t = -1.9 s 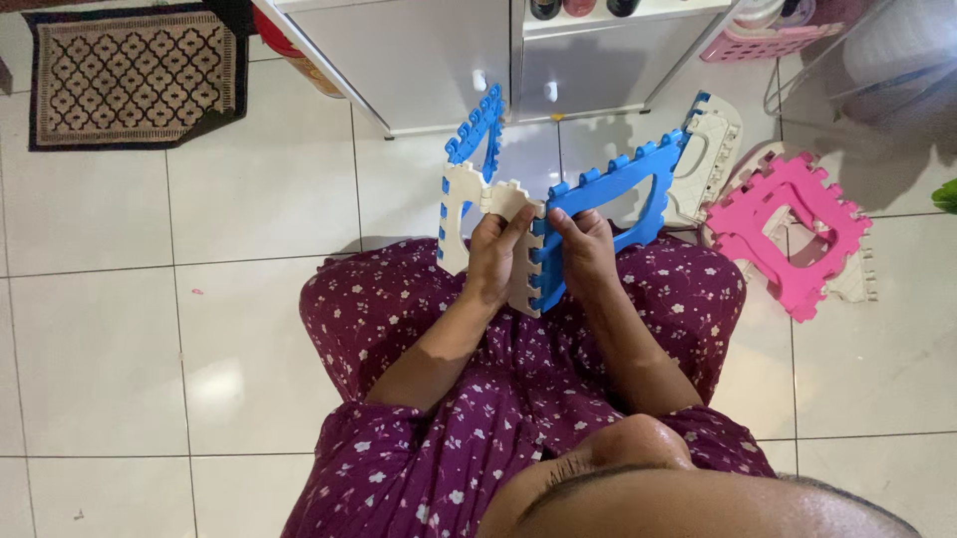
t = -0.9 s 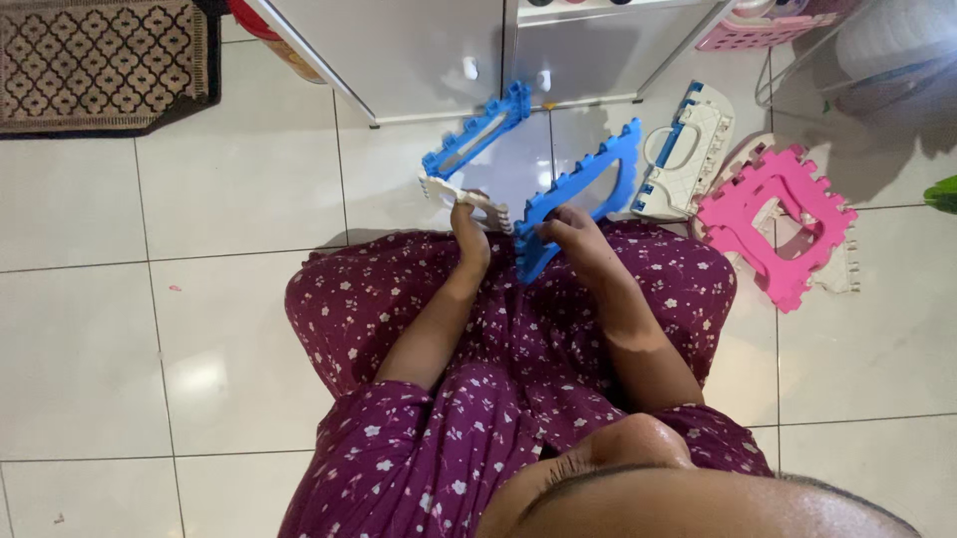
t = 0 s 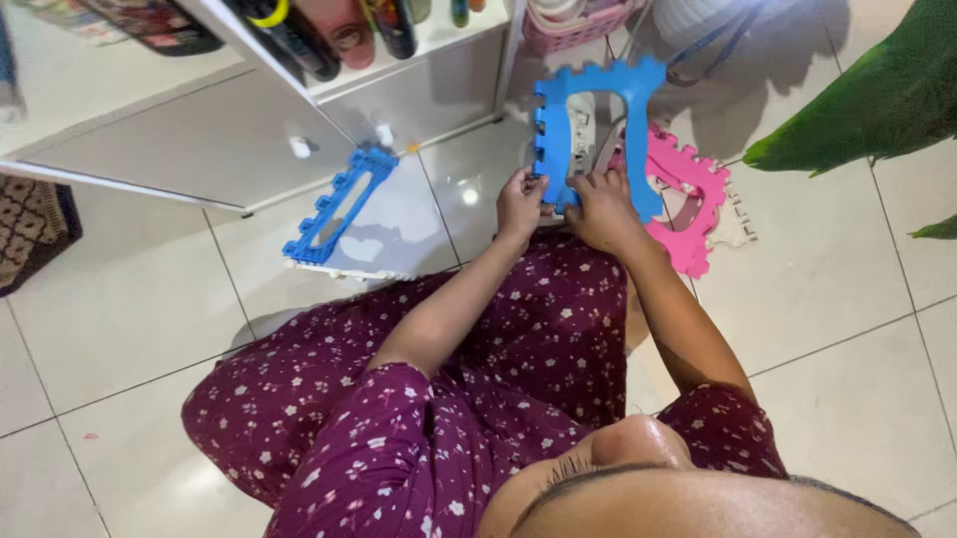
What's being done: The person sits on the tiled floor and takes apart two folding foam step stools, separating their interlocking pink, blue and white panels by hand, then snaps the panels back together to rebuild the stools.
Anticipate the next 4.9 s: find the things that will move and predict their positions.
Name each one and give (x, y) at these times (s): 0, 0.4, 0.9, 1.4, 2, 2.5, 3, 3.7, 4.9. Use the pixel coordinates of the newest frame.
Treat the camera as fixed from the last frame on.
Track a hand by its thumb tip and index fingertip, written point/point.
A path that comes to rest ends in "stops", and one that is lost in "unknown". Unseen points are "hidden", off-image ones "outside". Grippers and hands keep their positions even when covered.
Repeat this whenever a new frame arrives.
blue stool side panel: (597, 140) (586, 150) (567, 152) stops
blue stool side panel: (341, 208) (341, 208) (341, 208) (352, 215) (300, 290) (308, 300) (307, 300) (328, 291) (378, 229)
white hinged stool panel: (351, 272) (351, 272) (351, 272) (369, 283) (450, 272) (460, 283) (461, 281) (484, 259) (367, 244)
left hand: (549, 175)/(539, 164) (549, 179)/(532, 174) (375, 258)/(339, 239) (315, 240)/(346, 244) (382, 281)/(374, 286) (383, 277)/(380, 288) (384, 281)/(377, 281) (396, 276)/(389, 272) (345, 282)/(344, 270)
right hand: (567, 207)/(568, 177) (565, 217)/(566, 184) (490, 292)/(489, 269) (325, 290)/(368, 243) (418, 260)/(424, 243) (422, 269)/(431, 243) (412, 265)/(433, 236) (447, 227)/(457, 210) (408, 235)/(424, 212)

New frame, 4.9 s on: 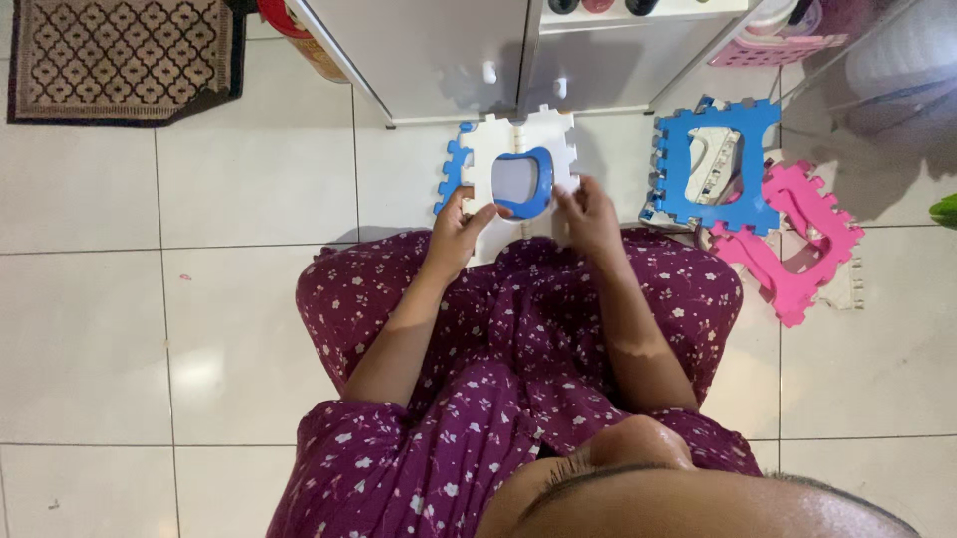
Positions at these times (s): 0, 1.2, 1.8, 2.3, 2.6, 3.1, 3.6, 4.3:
blue stool side panel: (501, 182) (501, 182) (501, 182) (566, 175) (774, 181) (731, 176) (726, 175) (506, 190)
white hinged stool panel: (519, 179) (778, 184) (756, 194) stops
left hand: (491, 207)/(488, 197) (735, 220)/(746, 191) (472, 125)/(440, 123) (519, 198)/(494, 174) (711, 197)/(707, 143) (707, 148)/(681, 116) (703, 162)/(684, 136) (467, 217)/(444, 187)
right hand: (560, 184)/(575, 170) (752, 189)/(792, 190) (579, 157)/(607, 153) (606, 214)/(659, 178) (802, 228)/(856, 220) (833, 242)/(885, 262) (776, 216)/(796, 211) (553, 225)/(570, 196)

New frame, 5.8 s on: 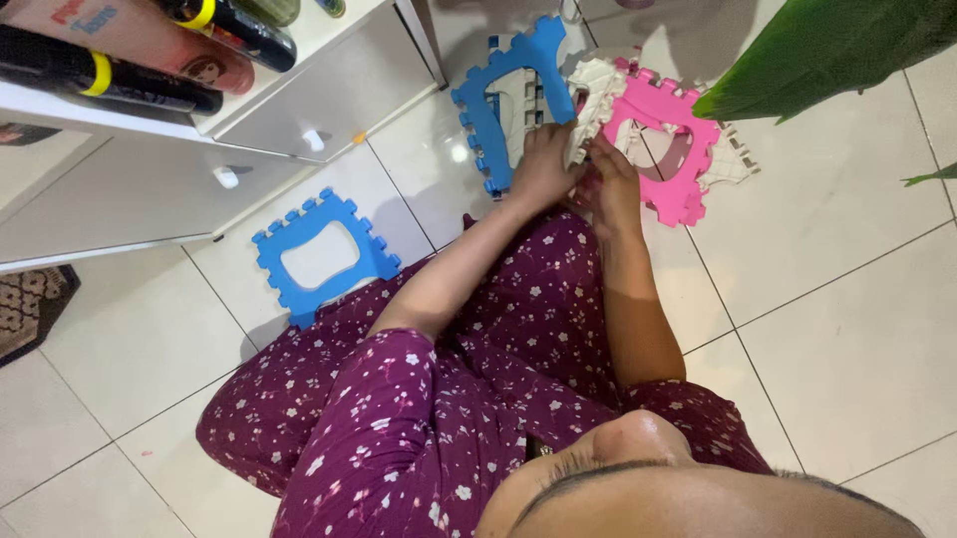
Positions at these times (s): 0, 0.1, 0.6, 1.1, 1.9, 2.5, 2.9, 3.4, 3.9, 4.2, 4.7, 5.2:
blue stool side panel: (323, 256) (323, 256) (323, 256) (323, 256) (323, 256) (323, 256) (326, 254) (294, 277) (293, 312) (287, 312) (282, 329) (305, 338)
white hinged stool panel: (594, 108) (592, 109) (396, 236) (331, 283) (366, 264) (403, 251) (409, 237) (418, 213) (387, 247) (382, 245) (397, 220) (388, 213)
left hand: (590, 163)/(580, 105) (585, 171)/(574, 112) (425, 301)/(389, 265) (344, 335)/(316, 301) (343, 335)/(326, 296) (347, 258)/(356, 249) (367, 218)/(328, 229) (336, 250)/(337, 241) (350, 297)/(345, 288) (350, 297)/(334, 290) (266, 343)/(219, 328) (300, 312)/(289, 282)
right hand: (595, 141)/(588, 128) (595, 146)/(591, 132) (418, 267)/(411, 240) (359, 308)/(354, 285) (411, 273)/(422, 241) (367, 236)/(361, 248) (378, 227)/(380, 236) (360, 220)/(375, 223) (329, 268)/(337, 267) (326, 272)/(347, 266) (337, 270)/(379, 260) (338, 280)/(383, 264)

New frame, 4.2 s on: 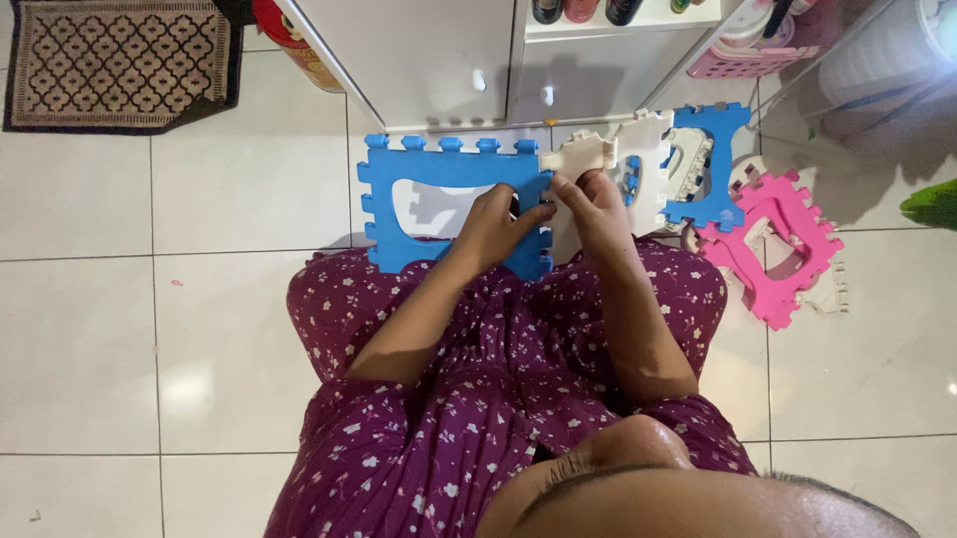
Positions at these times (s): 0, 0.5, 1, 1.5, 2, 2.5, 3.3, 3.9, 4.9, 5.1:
blue stool side panel: (455, 206) (494, 202) (479, 228) (472, 216) (484, 188) (451, 189) (437, 184) (456, 201) (515, 227) (500, 239)
white hinged stool panel: (609, 182) (621, 173) (616, 164) (611, 163) (608, 176) (601, 174) (576, 143) (569, 118) (513, 116) (496, 125)
left hand: (552, 210)/(520, 205) (523, 191)/(498, 159) (534, 191)/(530, 167) (530, 186)/(524, 168) (537, 207)/(518, 180) (537, 203)/(506, 200) (520, 184)/(493, 184) (536, 203)/(507, 167) (532, 210)/(489, 183) (549, 213)/(517, 160)
right hand: (557, 178)/(561, 187) (546, 187)/(579, 199) (541, 196)/(577, 205) (548, 195)/(583, 204) (563, 175)/(576, 186) (544, 208)/(578, 197) (559, 187)/(588, 153) (556, 208)/(574, 181) (569, 209)/(578, 177) (562, 214)/(568, 185)

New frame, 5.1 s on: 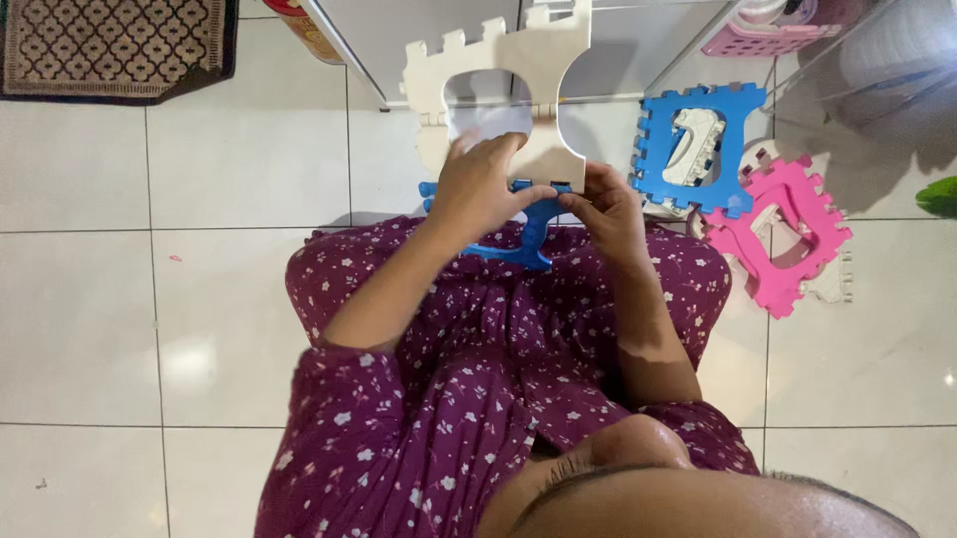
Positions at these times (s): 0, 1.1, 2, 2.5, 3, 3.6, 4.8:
blue stool side panel: (501, 221) (498, 228) (432, 204) (405, 222) (461, 183) (445, 99) (459, 139)
white hinged stool panel: (499, 102) (505, 117) (492, 187) (500, 235) (505, 186) (528, 202) (503, 211)
left hand: (552, 195)/(520, 139) (550, 207)/(530, 142) (491, 243)/(486, 217) (484, 240)/(513, 222) (480, 185)/(487, 166) (472, 213)/(473, 180) (640, 195)/(622, 179)
right hand: (566, 196)/(572, 166) (565, 197)/(574, 173) (535, 245)/(543, 219) (546, 230)/(541, 219) (538, 215)/(553, 187) (567, 221)/(557, 202) (717, 180)/(748, 161)

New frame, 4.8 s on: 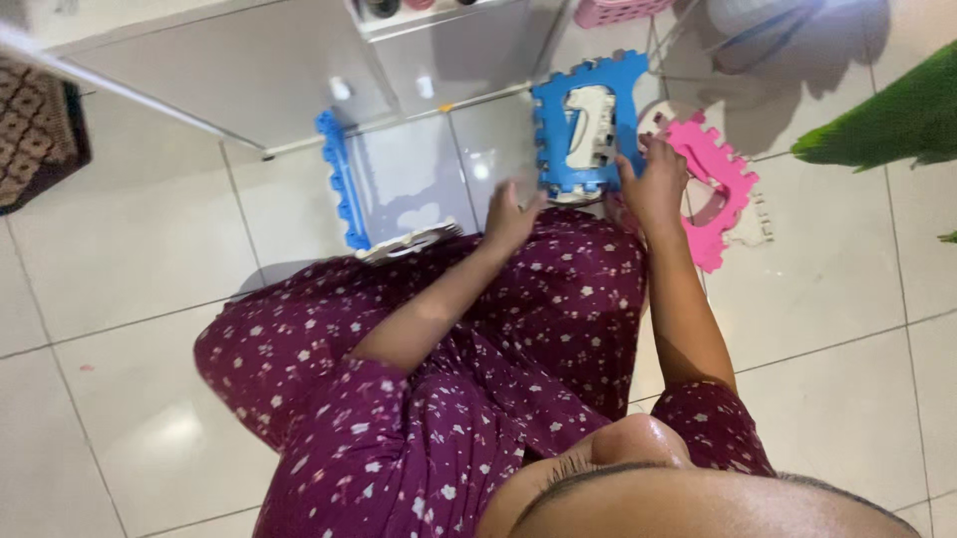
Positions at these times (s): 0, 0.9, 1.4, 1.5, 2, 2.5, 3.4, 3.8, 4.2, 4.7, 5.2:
blue stool side panel: (589, 127) (606, 125) (618, 227) (600, 237) (577, 228) (496, 225) (490, 219) (493, 218) (470, 221) (485, 222) (482, 225)
blue stool side panel: (342, 179) (342, 179) (342, 179) (342, 179) (334, 174) (309, 175) (312, 174) (315, 178) (333, 162) (343, 174) (364, 174)
white hinged stool panel: (410, 242) (410, 242) (410, 242) (410, 242) (409, 246) (378, 254) (383, 259) (381, 258) (375, 237) (380, 237) (381, 228)
left hand: (547, 191)/(527, 177) (548, 165)/(544, 141) (519, 254)/(511, 223) (495, 269)/(473, 243) (434, 226)/(440, 218) (401, 220)/(410, 227) (428, 232)/(424, 248) (435, 234)/(427, 236) (441, 247)/(421, 223) (444, 244)/(426, 217) (447, 276)/(416, 215)
right hand: (617, 159)/(642, 134) (625, 186)/(643, 181) (536, 245)/(532, 217) (521, 247)/(517, 225) (506, 216)/(505, 203) (439, 224)/(441, 211) (439, 221)/(448, 203) (442, 214)/(450, 198) (444, 244)/(445, 215) (447, 239)/(448, 212) (450, 262)/(445, 207)

